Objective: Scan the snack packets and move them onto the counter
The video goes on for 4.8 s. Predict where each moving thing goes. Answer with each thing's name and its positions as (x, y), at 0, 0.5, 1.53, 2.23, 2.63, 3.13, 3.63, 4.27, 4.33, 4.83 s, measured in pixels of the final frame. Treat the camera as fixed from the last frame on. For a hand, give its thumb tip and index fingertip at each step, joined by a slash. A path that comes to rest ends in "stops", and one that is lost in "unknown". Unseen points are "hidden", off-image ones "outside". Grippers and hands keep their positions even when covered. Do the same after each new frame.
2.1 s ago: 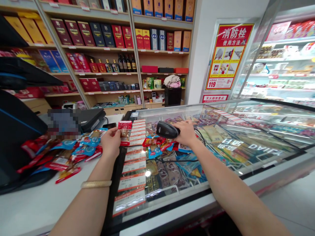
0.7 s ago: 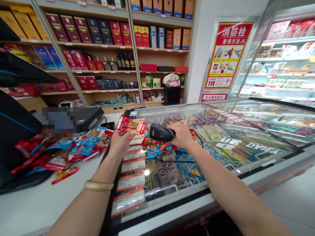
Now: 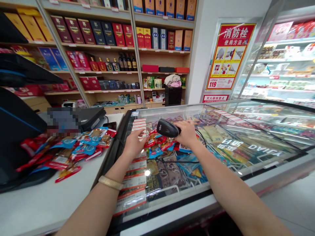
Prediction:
black handheld barcode scanner: (168, 128) (167, 129) (168, 127) (165, 129) (166, 128) (175, 121) (175, 120) (175, 122) (174, 122) (163, 131)
blue snack packet: (95, 136) (97, 131) (100, 123) (135, 123) (137, 125) (163, 133) (160, 132) (160, 132) (160, 132) hidden
red snack packet: (107, 139) (107, 139) (107, 139) (107, 139) (107, 139) (107, 139) (107, 139) (111, 127) (112, 124) (133, 125)
left hand: (147, 138)/(144, 131) (111, 137)/(103, 135) (105, 126)/(103, 128) (134, 132)/(133, 128) (136, 132)/(136, 127) (162, 140)/(160, 130) (138, 128)/(135, 121) (116, 131)/(108, 123) (119, 127)/(109, 118) (128, 120)/(124, 116)
right hand: (172, 134)/(170, 129) (172, 134)/(170, 130) (173, 133)/(171, 128) (169, 134)/(168, 128) (169, 134)/(169, 128) (177, 127)/(178, 123) (178, 126)/(178, 123) (177, 128)/(177, 124) (177, 128)/(177, 124) (168, 136)/(166, 130)

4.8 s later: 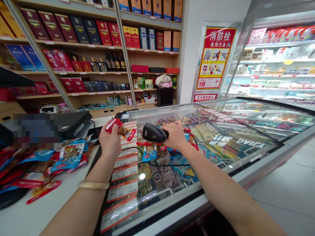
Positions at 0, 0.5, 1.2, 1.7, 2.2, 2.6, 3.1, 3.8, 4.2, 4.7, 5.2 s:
black handheld barcode scanner: (155, 133) (153, 136) (166, 123) (164, 125) (164, 125) (164, 125) (159, 129) (156, 132) (166, 120) (167, 120) (165, 123)
red snack packet: (121, 130) (124, 129) (146, 136) (139, 141) (139, 141) (139, 141) (139, 141) hidden hidden hidden hidden
blue snack packet: (69, 156) (69, 156) (69, 156) (80, 150) (91, 143) (101, 137) (121, 132) (131, 134) (149, 141) stops
blue snack packet: hidden hidden hidden hidden hidden hidden (79, 145) (79, 145) (79, 145) (79, 145) (97, 135)
left hand: (116, 124)/(112, 120) (118, 124)/(116, 120) (148, 138)/(141, 127) (102, 139)/(90, 133) (96, 142)/(92, 137) (100, 129)/(96, 123) (117, 126)/(121, 125) (128, 127)/(131, 127) (147, 131)/(147, 127) (135, 132)/(137, 126) (105, 145)/(97, 141)
right hand: (160, 138)/(158, 132) (158, 140)/(157, 135) (168, 129)/(169, 125) (168, 130)/(168, 126) (168, 131)/(168, 127) (168, 131)/(167, 127) (164, 135)/(162, 130) (160, 138)/(159, 132) (169, 127)/(170, 122) (170, 126)/(171, 122) (168, 129)/(168, 124)

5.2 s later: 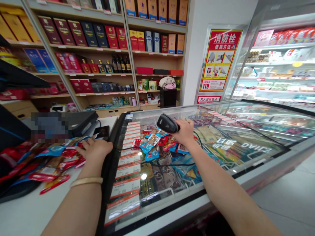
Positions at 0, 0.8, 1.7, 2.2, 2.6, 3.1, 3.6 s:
black handheld barcode scanner: (167, 124) (166, 124) (158, 133) (168, 122) (172, 120) (169, 123) (168, 123)
blue snack packet: (103, 133) (124, 121) (134, 128) (144, 131) (159, 133) stops
clear packet of brown snack: hidden (93, 147) (93, 147) (93, 147) (93, 147) (107, 136) (120, 125)
left hand: (110, 144)/(102, 139) (125, 127)/(120, 121) (136, 136)/(135, 129) (140, 131)/(142, 129) (155, 141)/(155, 132) (114, 143)/(109, 143) (112, 124)/(113, 119)
right hand: (170, 130)/(171, 125) (169, 131)/(169, 125) (162, 138)/(161, 132) (170, 129)/(171, 124) (174, 127)/(175, 123) (172, 129)/(173, 125) (171, 129)/(171, 124)

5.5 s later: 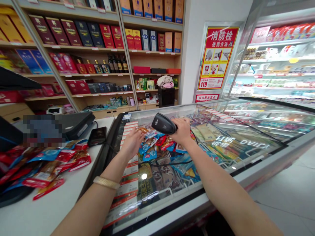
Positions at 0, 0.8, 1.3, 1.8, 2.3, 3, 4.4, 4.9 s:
black handheld barcode scanner: (164, 124) (163, 126) (161, 128) (160, 129) (159, 130) (156, 133) (161, 127) (161, 129)
blue snack packet: (81, 144) (86, 129) (89, 121) (103, 126) (116, 130) (127, 133) (149, 141) (149, 141)
red snack packet: hidden hidden (68, 158) (68, 158) (68, 158) (68, 158) (68, 158) (65, 165)
left hand: (143, 132)/(140, 124) (103, 139)/(98, 138) (103, 131)/(95, 124) unknown
right hand: (167, 131)/(166, 125) (166, 133)/(166, 128) (165, 133)/(165, 128) (164, 135)/(163, 129) (163, 136)/(161, 129) (160, 139)/(158, 131) (165, 133)/(165, 128) (164, 134)/(164, 129)

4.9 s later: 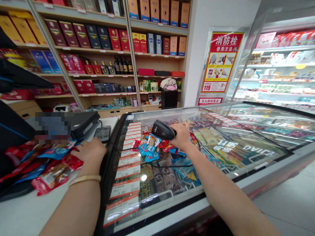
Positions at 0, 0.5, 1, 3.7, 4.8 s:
red snack packet: (73, 161) (110, 135) (109, 143) (142, 140) hidden
red snack packet: (52, 176) (52, 176) (52, 176) hidden (130, 131)
left hand: (103, 138)/(93, 143) (107, 127)/(107, 122) (119, 130)/(114, 129) unknown

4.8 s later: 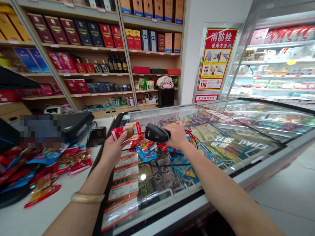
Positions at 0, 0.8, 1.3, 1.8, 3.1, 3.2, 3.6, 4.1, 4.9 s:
black handheld barcode scanner: (157, 133) (164, 125) (162, 127) (162, 127) (154, 136) (155, 136) (161, 128) stops
red snack packet: (127, 132) (143, 145) (143, 145) (143, 145) hidden hidden hidden hidden hidden
red snack packet: (43, 193) (43, 193) (49, 186) (55, 178) (126, 134) (126, 134) (144, 142) stops
red snack packet: (81, 161) (81, 161) (81, 161) (81, 161) (81, 161) (81, 161) (81, 161) (86, 154) (94, 145)
left hand: (129, 132)/(127, 131) (115, 147)/(113, 138) (57, 181)/(45, 176) (51, 175)/(53, 168) (131, 138)/(122, 134) (132, 138)/(122, 134) (142, 138)/(139, 135) (106, 147)/(99, 144) (95, 151)/(95, 148)
right hand: (163, 138)/(161, 132) (168, 131)/(168, 126) (166, 133)/(166, 129) (166, 133)/(166, 128) (160, 141)/(157, 135) (160, 140)/(158, 135) (166, 134)/(164, 129) stops

